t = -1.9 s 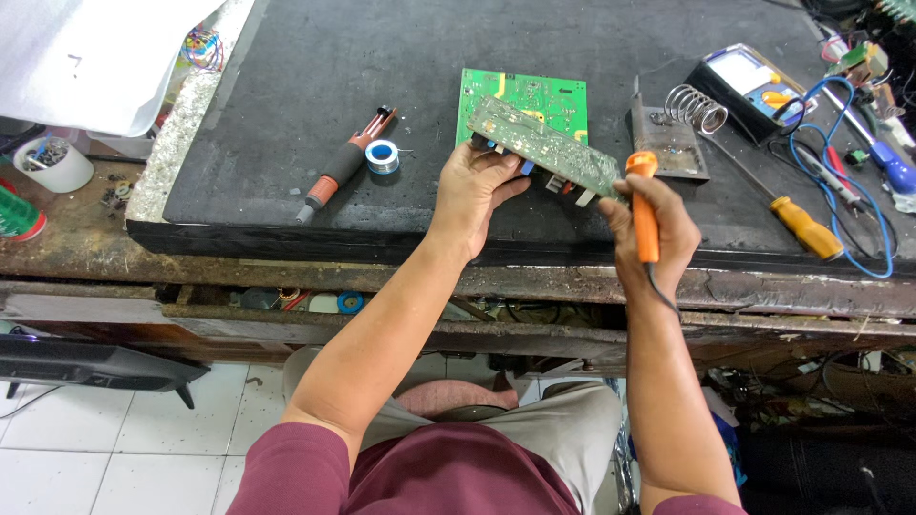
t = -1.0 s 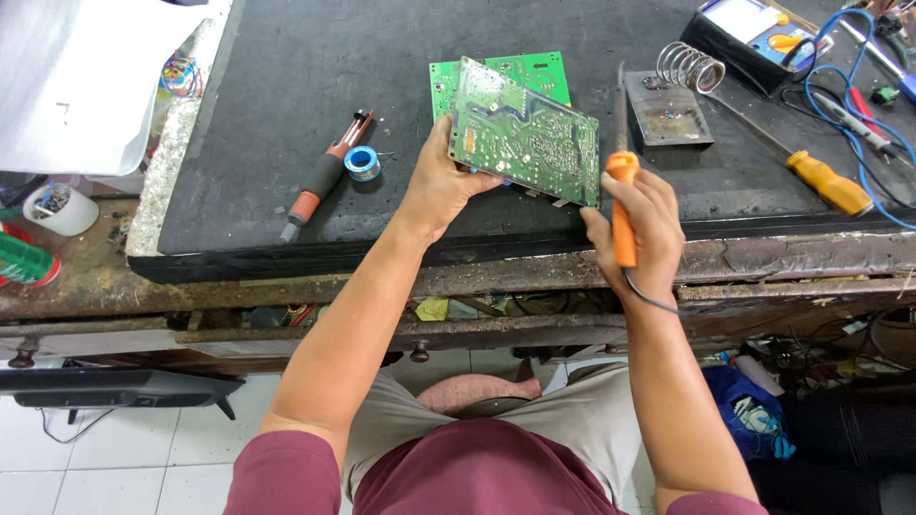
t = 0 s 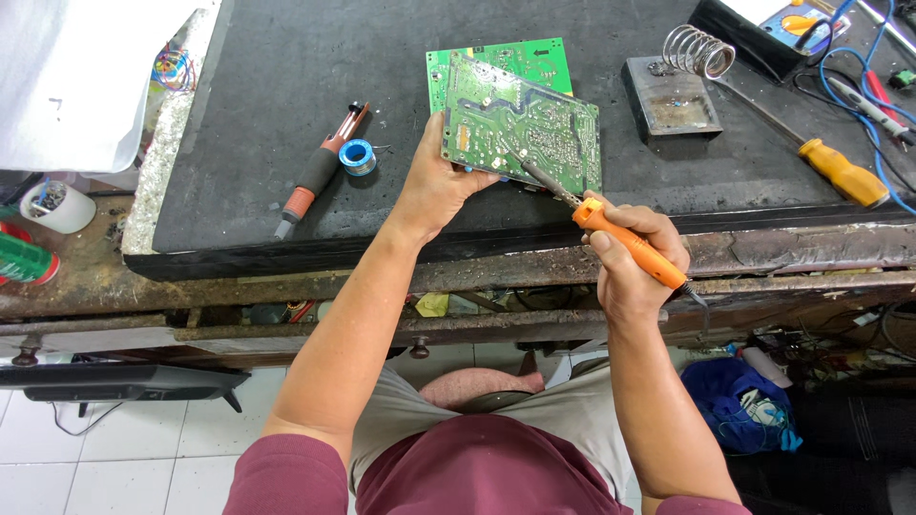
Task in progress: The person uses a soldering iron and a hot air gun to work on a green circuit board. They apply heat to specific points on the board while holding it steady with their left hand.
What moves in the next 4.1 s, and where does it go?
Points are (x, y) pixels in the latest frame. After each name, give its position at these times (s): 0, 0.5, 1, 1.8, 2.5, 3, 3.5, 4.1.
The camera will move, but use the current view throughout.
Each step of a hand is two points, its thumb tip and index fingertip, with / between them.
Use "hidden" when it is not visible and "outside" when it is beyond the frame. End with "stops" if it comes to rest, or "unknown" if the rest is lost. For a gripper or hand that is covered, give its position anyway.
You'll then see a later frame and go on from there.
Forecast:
orange soldering iron: (594, 217) (591, 218) (588, 215) (592, 210) (594, 212) (573, 224) (574, 222) (584, 215)
right hand: (597, 232)/(617, 218) (594, 234)/(614, 220) (580, 242)/(598, 220) (584, 237)/(602, 211) (594, 233)/(615, 212) (569, 250)/(571, 235) (573, 247)/(568, 234) (583, 236)/(595, 216)

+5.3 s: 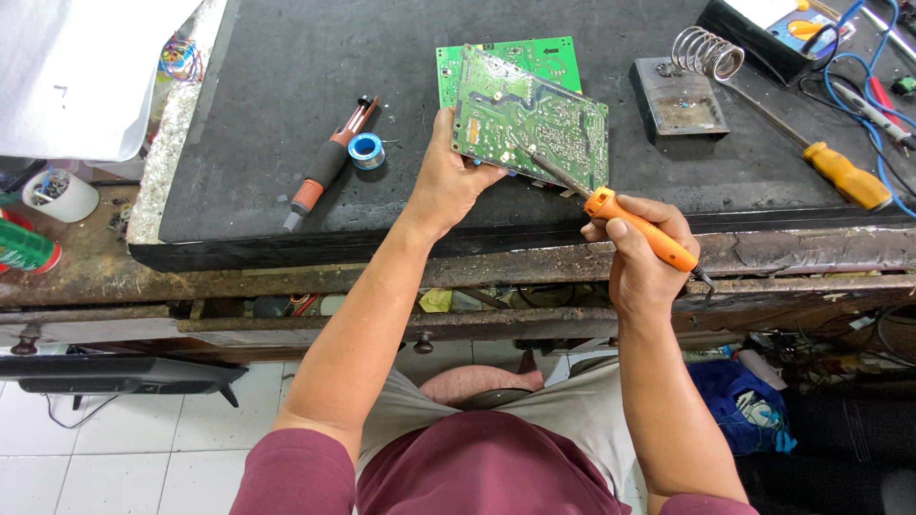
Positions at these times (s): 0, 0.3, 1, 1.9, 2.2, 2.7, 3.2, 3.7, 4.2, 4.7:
orange soldering iron: (605, 206) (601, 209) (602, 209) (595, 212) (594, 213) (590, 215) (590, 216) (590, 214) (594, 212) (598, 223)
right hand: (612, 222)/(626, 204) (602, 231)/(623, 207) (599, 234)/(618, 209) (588, 241)/(604, 215) (585, 243)/(602, 215) (579, 247)/(597, 220) (580, 246)/(597, 220) (580, 243)/(598, 221) (587, 240)/(603, 214) (601, 246)/(617, 222)

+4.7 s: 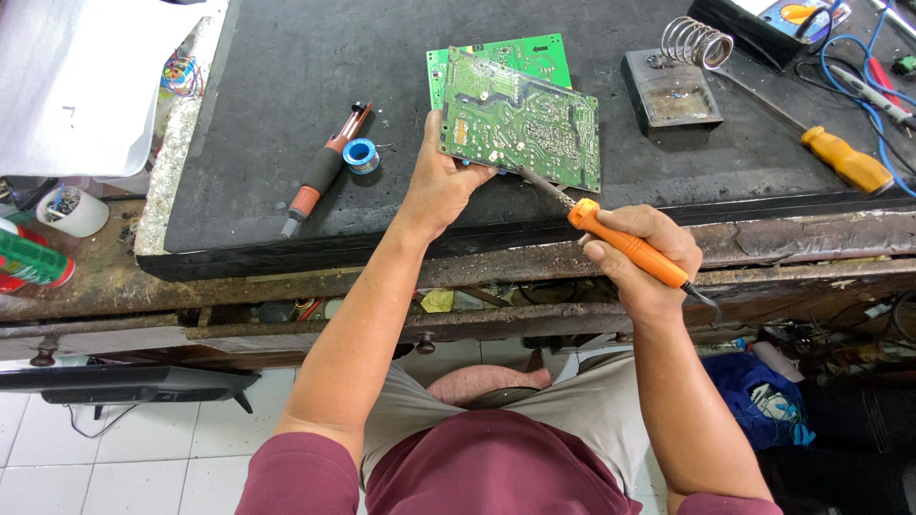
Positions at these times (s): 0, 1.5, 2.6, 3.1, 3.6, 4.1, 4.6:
orange soldering iron: (588, 217) (601, 224) (601, 229) (586, 236) (589, 226) (579, 220) (575, 220)
left hand: (503, 166)/(472, 119) (503, 171)/(473, 129) (502, 171)/(472, 128) (503, 167)/(474, 123) (504, 169)/(473, 129) (485, 177)/(434, 138) (398, 149)/(361, 143)
right hand: (592, 240)/(608, 216) (614, 245)/(619, 225) (609, 246)/(622, 228) (583, 266)/(604, 243) (590, 256)/(608, 231) (582, 246)/(599, 217) (577, 246)/(591, 222)

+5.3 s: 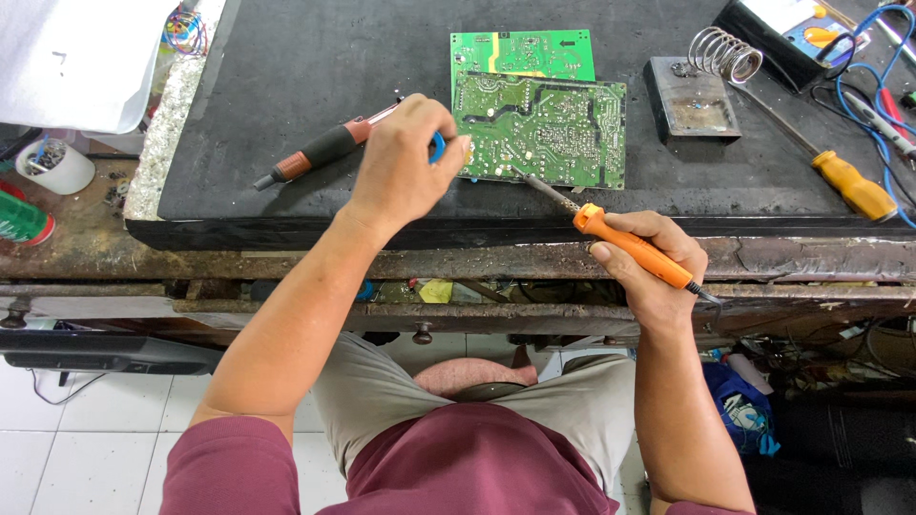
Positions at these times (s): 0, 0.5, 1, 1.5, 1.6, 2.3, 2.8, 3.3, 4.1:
orange soldering iron: (594, 222) (592, 224) (594, 226) (590, 223) (591, 224) (591, 225) (590, 224) (594, 221) (613, 221)
blue spool of solder wire: (437, 147) (485, 168) hidden hidden hidden hidden (393, 130) stops
left hand: (464, 140)/(446, 147) (494, 170)/(493, 166) (496, 163)/(495, 167) (497, 164)/(493, 167) (499, 165)/(495, 168) (437, 132)/(435, 135) (437, 166)/(453, 140) (487, 184)/(450, 145) (522, 164)/(476, 106)
right hand: (594, 247)/(611, 223) (590, 248)/(611, 223) (596, 248)/(617, 225) (590, 249)/(612, 223) (588, 248)/(611, 222) (589, 253)/(603, 229) (589, 249)/(607, 225) (591, 244)/(611, 219) (619, 245)/(641, 217)

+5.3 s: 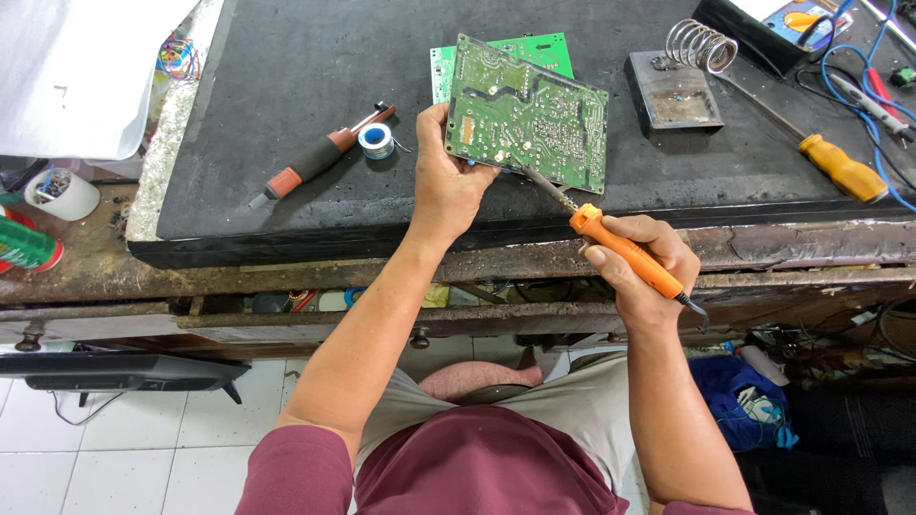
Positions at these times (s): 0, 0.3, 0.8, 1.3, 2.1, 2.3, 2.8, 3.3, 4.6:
right hand: (593, 248)/(616, 223) (596, 249)/(618, 223) (580, 248)/(606, 221) (582, 246)/(606, 220) (574, 245)/(596, 216) stops

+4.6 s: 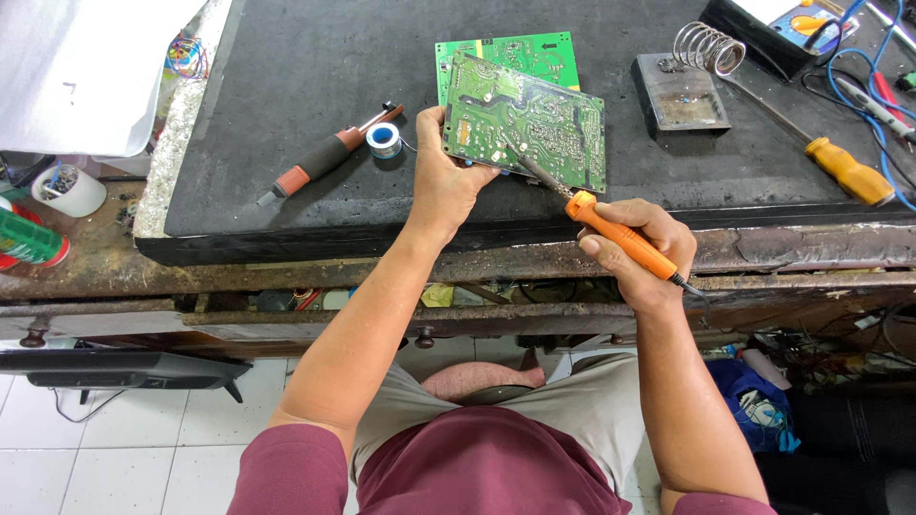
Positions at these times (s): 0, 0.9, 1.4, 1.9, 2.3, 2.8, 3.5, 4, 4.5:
orange soldering iron: (585, 210) (590, 212) (591, 219) (575, 235) (579, 233) (579, 234) (589, 232) (593, 233) (591, 226)
right hand: (587, 240)/(607, 211) (591, 239)/(611, 212) (595, 244)/(614, 217) (570, 264)/(594, 234) (579, 259)/(603, 232) (577, 264)/(602, 236) (592, 259)/(614, 229) (594, 261)/(616, 235) (592, 252)/(615, 227)

